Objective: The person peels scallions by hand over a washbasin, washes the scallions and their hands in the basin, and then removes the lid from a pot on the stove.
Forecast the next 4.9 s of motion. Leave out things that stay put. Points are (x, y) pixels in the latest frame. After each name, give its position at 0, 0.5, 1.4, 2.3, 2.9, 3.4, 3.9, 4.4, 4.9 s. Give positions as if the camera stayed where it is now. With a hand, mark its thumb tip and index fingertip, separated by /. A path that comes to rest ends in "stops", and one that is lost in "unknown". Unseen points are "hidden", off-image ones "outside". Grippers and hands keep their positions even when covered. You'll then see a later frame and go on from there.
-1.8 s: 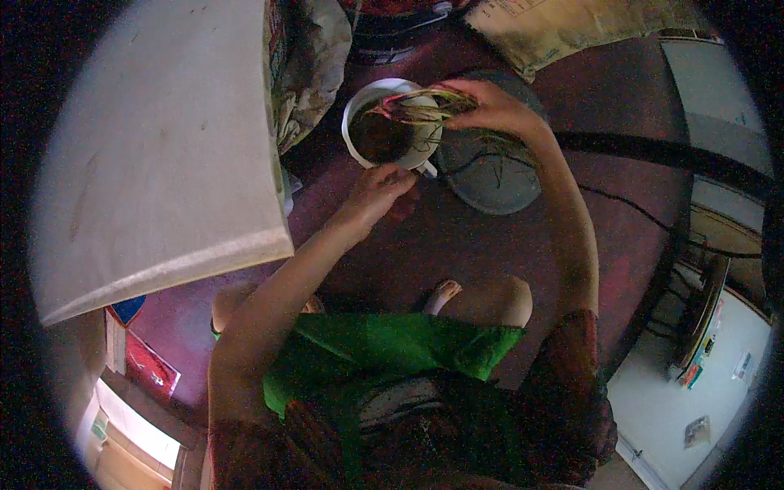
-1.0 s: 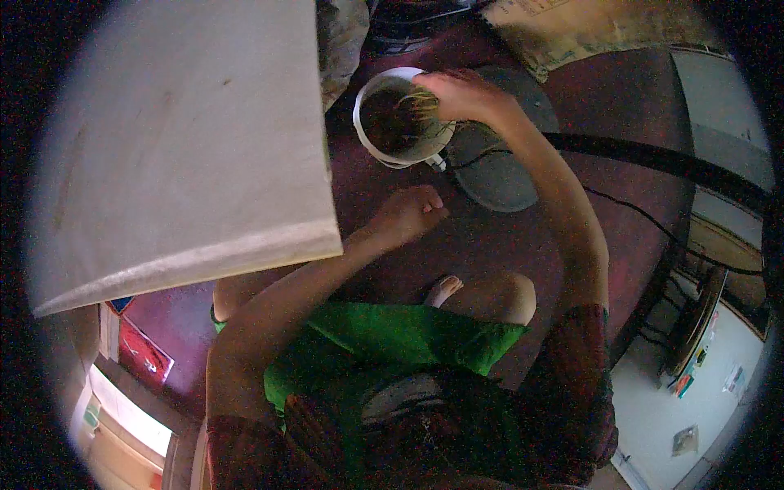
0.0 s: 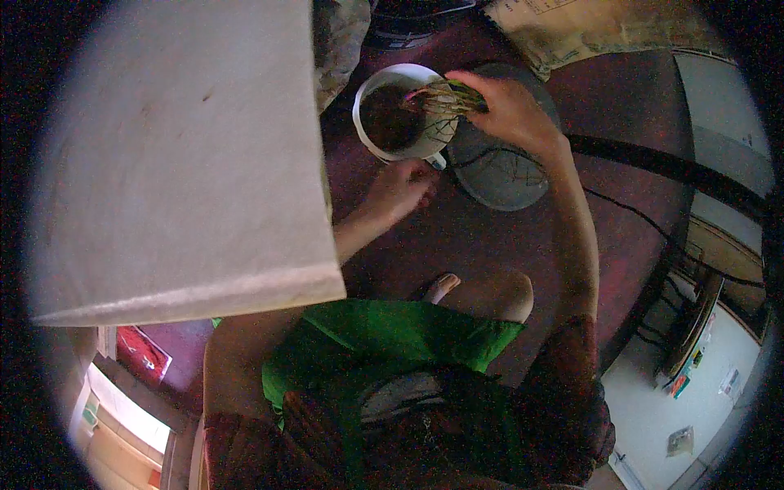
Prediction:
bunch of scallions with purple bulbs: (448, 98) (439, 121) (413, 153) (418, 160) (418, 158) (421, 156) (422, 165) (419, 166) (420, 148)
left hand: (432, 181)/(430, 180) (403, 100)/(414, 105) (385, 126)/(394, 111) (384, 129)/(393, 115) (397, 134)/(406, 117) (409, 144)/(411, 126) (398, 135)/(409, 125) (380, 130)/(394, 125) (401, 141)/(404, 125)
right hand: (472, 110)/(448, 75) (461, 149)/(441, 104) (463, 127)/(459, 122) unknown

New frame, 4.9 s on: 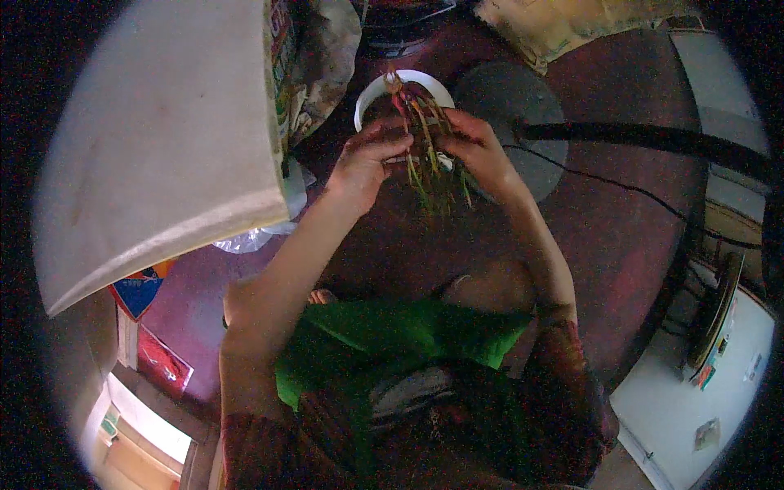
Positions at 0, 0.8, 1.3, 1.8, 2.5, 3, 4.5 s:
bunch of scallions with purple bulbs: (424, 142) (436, 148) hidden hidden (503, 185) (474, 145) (409, 92)
left hand: (404, 136)/(406, 121) (376, 109)/(379, 98) (385, 98)/(384, 93) (380, 92)/(385, 89) (378, 115)/(387, 110) (354, 109)/(358, 103) (376, 78)/(377, 69)
right hand: (436, 142)/(427, 114) (447, 143)/(431, 122) (458, 131)/(444, 118) (469, 140)/(451, 131) (485, 121)/(472, 120) (500, 112)/(479, 108) (480, 91)/(475, 77)

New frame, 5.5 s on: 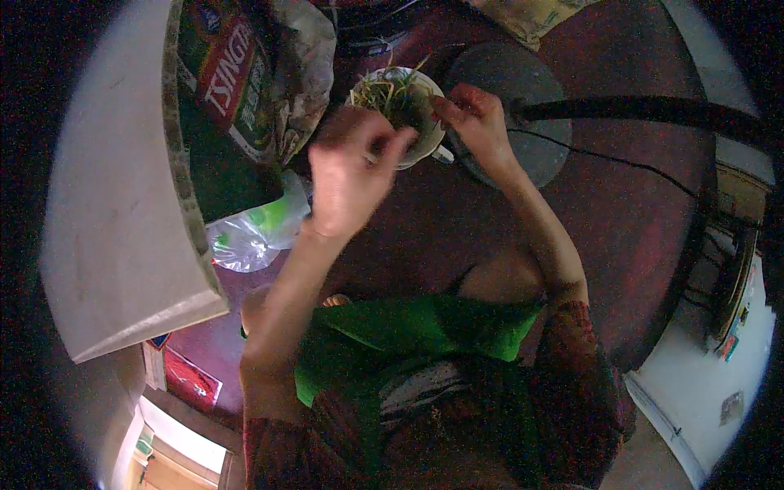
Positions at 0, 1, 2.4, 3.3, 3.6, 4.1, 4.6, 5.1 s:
bunch of scallions with purple bulbs: (390, 96) (390, 96) (390, 96) (393, 86) (425, 107) (407, 163) (400, 165) (387, 157)
left hand: (400, 136)/(387, 132) (419, 206)/(415, 169) (418, 196)/(408, 173) (409, 195)/(401, 170) (404, 174)/(402, 168) (368, 121)/(389, 120) (376, 128)/(388, 122) (388, 142)/(374, 117)
right hand: (438, 104)/(439, 104) (424, 131)/(420, 125) (417, 131)/(413, 126) (375, 105)/(390, 92) (411, 118)/(409, 109) (433, 192)/(414, 172) (444, 129)/(437, 117) (394, 124)/(384, 102)

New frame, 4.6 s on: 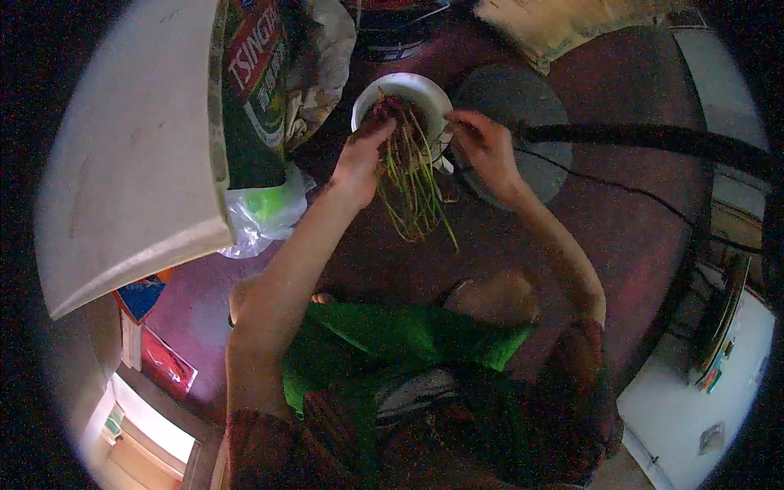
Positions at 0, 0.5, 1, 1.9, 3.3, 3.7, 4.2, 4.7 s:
bunch of scallions with purple bulbs: (408, 162) (396, 151) (401, 156) (397, 119) (421, 135) (411, 155) (395, 157) (399, 157)
left hand: (389, 121)/(400, 117) (400, 135)/(388, 111) (389, 122)/(393, 114) (350, 98)/(359, 102) (377, 110)/(398, 104) (381, 118)/(390, 107) (388, 133)/(387, 112) (382, 123)/(390, 115)
right hand: (455, 131)/(449, 118) (407, 119)/(400, 96) (410, 119)/(405, 98) (435, 96)/(434, 82) (446, 150)/(428, 131) (482, 121)/(462, 96) (393, 111)/(383, 97) (406, 95)/(396, 92)

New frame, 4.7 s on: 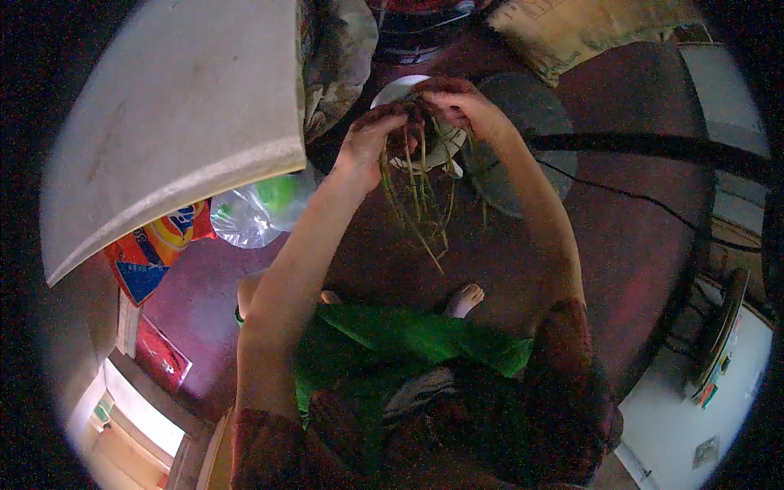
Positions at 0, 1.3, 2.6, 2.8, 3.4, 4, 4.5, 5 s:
bunch of scallions with purple bulbs: (416, 153) (422, 141) (466, 124) (452, 140) (436, 160) (438, 160) (436, 153) (434, 151)
left hand: (403, 118)/(410, 112) (398, 125)/(384, 116) (386, 119)/(384, 108) (395, 118)/(393, 107) (402, 107)/(410, 99) (395, 99)/(408, 93) (403, 92)/(415, 88) (400, 94)/(414, 85)
right hand: (427, 94)/(417, 90) (422, 121)/(403, 109) (455, 103)/(454, 86) (434, 111)/(430, 95) (420, 122)/(416, 109) (409, 108)/(403, 97) (417, 103)/(404, 86) (418, 95)/(408, 80)

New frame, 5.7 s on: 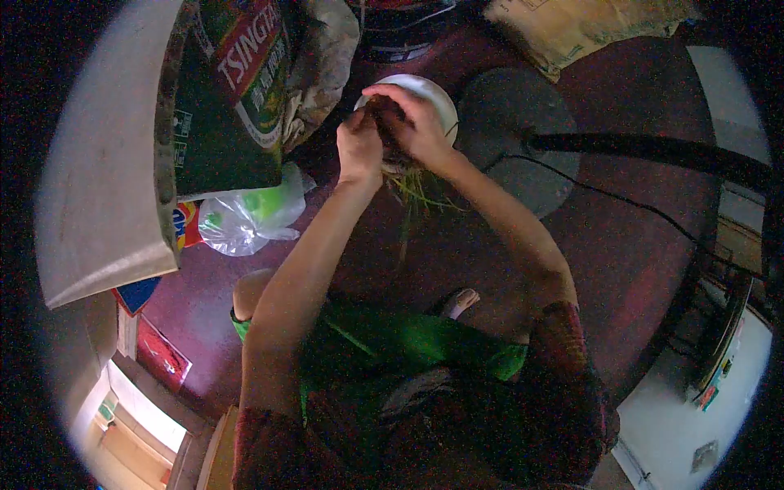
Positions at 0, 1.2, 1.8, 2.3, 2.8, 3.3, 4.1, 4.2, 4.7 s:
bunch of scallions with purple bulbs: (402, 169) (410, 172) (468, 395) hidden hidden outside outside outside outside
left hand: (376, 116)/(377, 104) (416, 125)/(414, 110) (492, 335)/(476, 299) unknown
right hand: (388, 118)/(372, 94) (421, 60)/(380, 72) (484, 261)/(441, 290) unknown

